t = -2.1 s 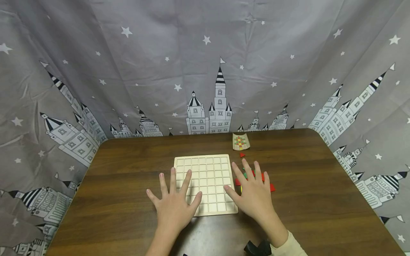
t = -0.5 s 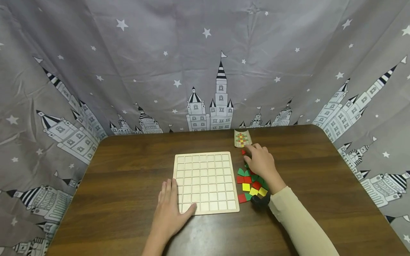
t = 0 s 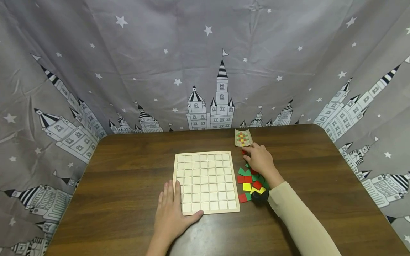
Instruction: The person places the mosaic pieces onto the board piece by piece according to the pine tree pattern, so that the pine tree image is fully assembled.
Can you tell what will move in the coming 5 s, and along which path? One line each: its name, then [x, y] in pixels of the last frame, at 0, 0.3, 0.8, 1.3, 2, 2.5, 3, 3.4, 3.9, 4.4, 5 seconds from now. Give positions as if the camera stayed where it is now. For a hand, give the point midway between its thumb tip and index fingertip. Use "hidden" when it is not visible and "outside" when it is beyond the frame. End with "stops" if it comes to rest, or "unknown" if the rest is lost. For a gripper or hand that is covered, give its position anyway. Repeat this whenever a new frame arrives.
red triangle tile: [243, 151] [243, 151] [244, 152] [244, 152] [238, 151] [215, 150] [206, 152] [205, 154] stops
right hand: [234, 152] [234, 153] [234, 153] [235, 155] [228, 153] [207, 150] [198, 152] [197, 153] [197, 154] [196, 155] [199, 158]

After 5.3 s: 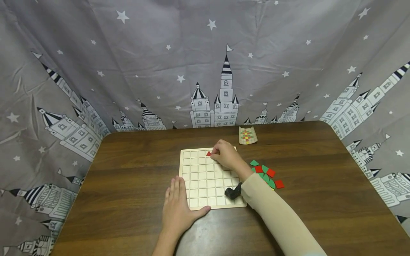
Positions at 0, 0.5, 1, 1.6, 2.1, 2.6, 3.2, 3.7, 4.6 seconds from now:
green quarter-circle tile: [254, 163] [254, 163] [254, 163] [254, 162] [252, 158] [244, 153] [230, 152] [221, 151] [203, 157]
right hand: [204, 156] [227, 151] [245, 157] [245, 162] [245, 157] [234, 152] [220, 151] [210, 152] [193, 158]

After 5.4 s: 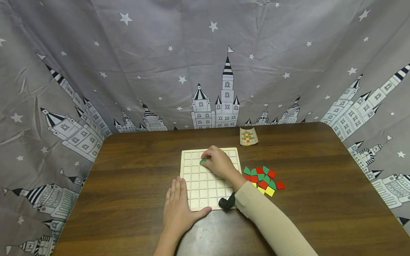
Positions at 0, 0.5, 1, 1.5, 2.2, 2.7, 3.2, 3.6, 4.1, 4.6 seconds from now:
red square tile: [259, 171] [259, 171] [259, 171] [259, 171] [259, 171] [259, 171] [260, 170] [260, 168] [251, 159] [222, 157]
right hand: [194, 161] [194, 161] [194, 162] [195, 163] [221, 159] [249, 164] [249, 169] [250, 168] [240, 159] [213, 156]

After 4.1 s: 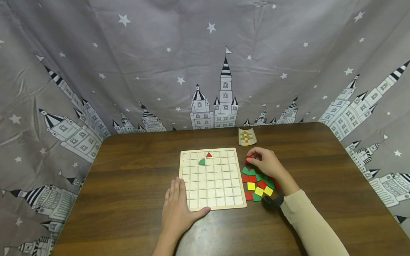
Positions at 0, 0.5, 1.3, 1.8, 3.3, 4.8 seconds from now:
red square tile: [249, 159] [221, 157] [210, 160] stops
right hand: [239, 159] [211, 156] [199, 160] [199, 160] [203, 162] [255, 167]

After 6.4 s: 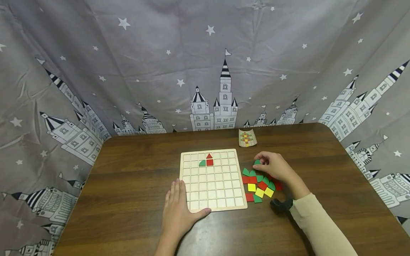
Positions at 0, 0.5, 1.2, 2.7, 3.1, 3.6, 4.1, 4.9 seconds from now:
green quarter-circle tile: [258, 163] [233, 162] [221, 160] [217, 162] stops
right hand: [246, 164] [223, 163] [211, 160] [210, 165] [209, 163] [210, 164] [220, 160] [258, 169]

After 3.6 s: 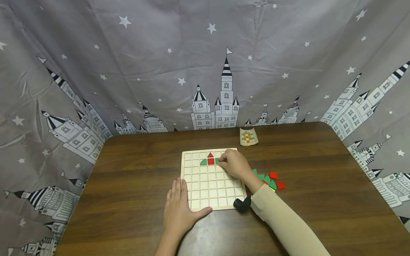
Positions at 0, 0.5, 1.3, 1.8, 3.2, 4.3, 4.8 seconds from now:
green quarter-circle tile: [255, 171] [255, 171] [255, 171] [255, 171] [251, 167] [202, 166] [196, 170]
right hand: [211, 163] [221, 159] [259, 168] [247, 170] [242, 165] [195, 165] [188, 168]

